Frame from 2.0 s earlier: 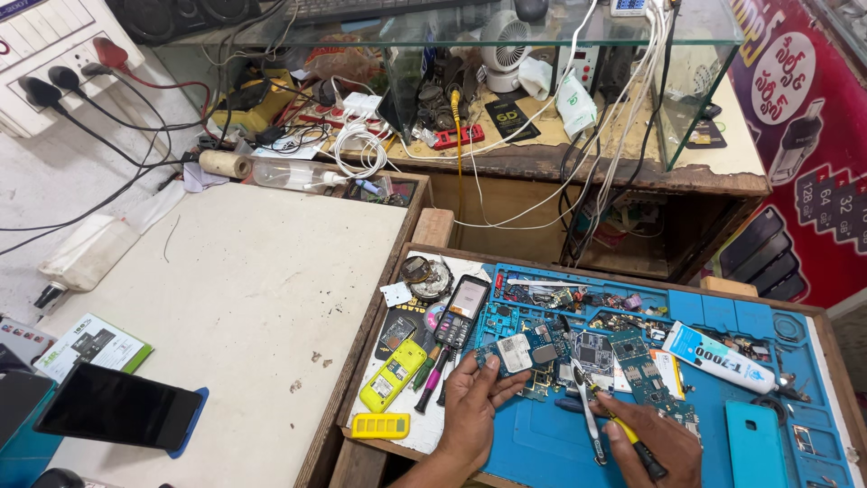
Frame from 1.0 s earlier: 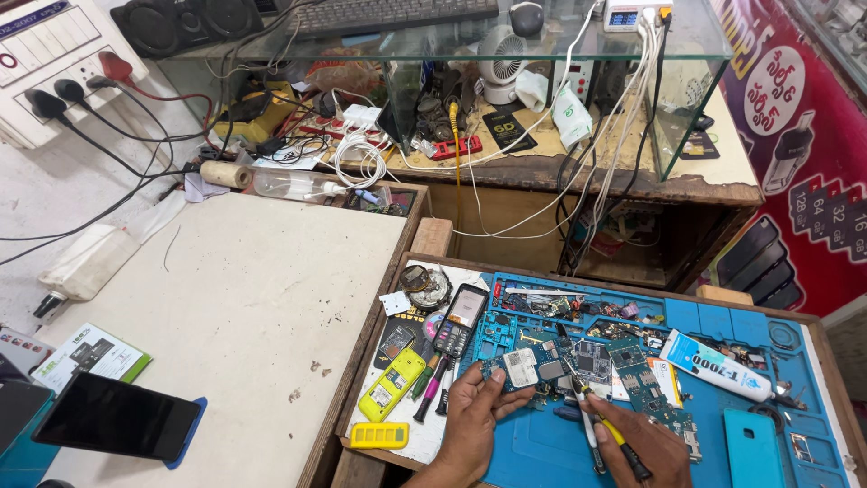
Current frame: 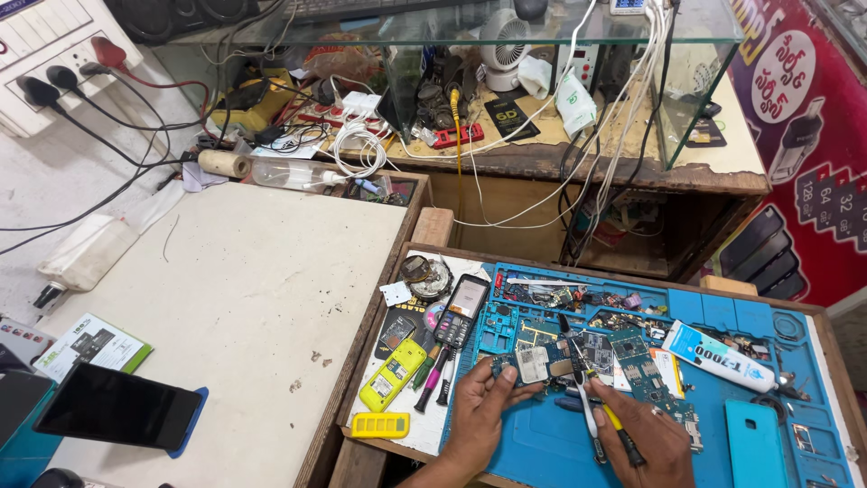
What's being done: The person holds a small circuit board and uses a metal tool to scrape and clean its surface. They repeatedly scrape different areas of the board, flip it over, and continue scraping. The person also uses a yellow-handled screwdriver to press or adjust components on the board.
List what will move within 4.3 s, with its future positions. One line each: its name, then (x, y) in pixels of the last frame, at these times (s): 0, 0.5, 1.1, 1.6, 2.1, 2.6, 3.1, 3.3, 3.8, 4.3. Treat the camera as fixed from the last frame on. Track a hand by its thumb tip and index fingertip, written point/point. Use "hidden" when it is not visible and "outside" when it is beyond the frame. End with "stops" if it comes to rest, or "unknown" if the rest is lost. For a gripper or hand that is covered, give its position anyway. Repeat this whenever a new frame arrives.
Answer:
small blue circuit board with screen and keypad: (539, 363) (542, 362) (529, 353) (530, 355) (531, 355) (531, 356) (529, 355) (508, 347) (508, 351) (517, 361)
yellow and black screwdriver: (614, 419) (614, 417) hidden hidden hidden hidden hidden (555, 430) (613, 427) (607, 419)
left hand: (510, 368)/(527, 366) (514, 375)/(532, 365) (501, 360)/(518, 360) (500, 358)/(515, 359) (500, 360)/(516, 361) (501, 360)/(518, 361) (498, 360)/(513, 359) (478, 350)/(490, 342) (494, 355)/(499, 347) (503, 362)/(505, 348)
right hand: (598, 416)/(597, 384) (600, 415)/(598, 382) (546, 442)/(531, 418) (496, 460)/(477, 433) (490, 469)/(468, 435) (491, 470)/(469, 430) (505, 464)/(482, 421) (540, 444)/(521, 398) (600, 425)/(591, 391) (593, 412)/(588, 380)

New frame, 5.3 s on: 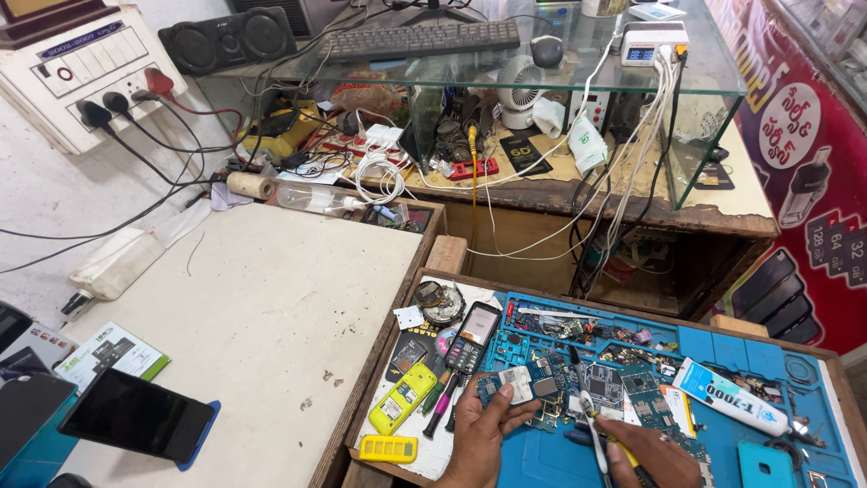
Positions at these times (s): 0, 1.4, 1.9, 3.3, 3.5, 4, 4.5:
small blue circuit board with screen and keypad: (522, 384) (521, 400) (539, 422) (533, 436) (533, 436) (543, 444) (544, 443)
yellow and black screwdriver: (625, 451) (601, 475) (580, 484) (602, 471) stops
left hand: (505, 384)/(510, 379) (525, 396)/(517, 380) (521, 395)/(533, 373) (523, 394)/(550, 388) (523, 397)/(548, 383) (540, 412)/(553, 386) (539, 410)/(553, 384)
right hand: (616, 440)/(605, 420) (571, 470)/(584, 455) outside/(563, 462) (582, 463)/(582, 427) stops

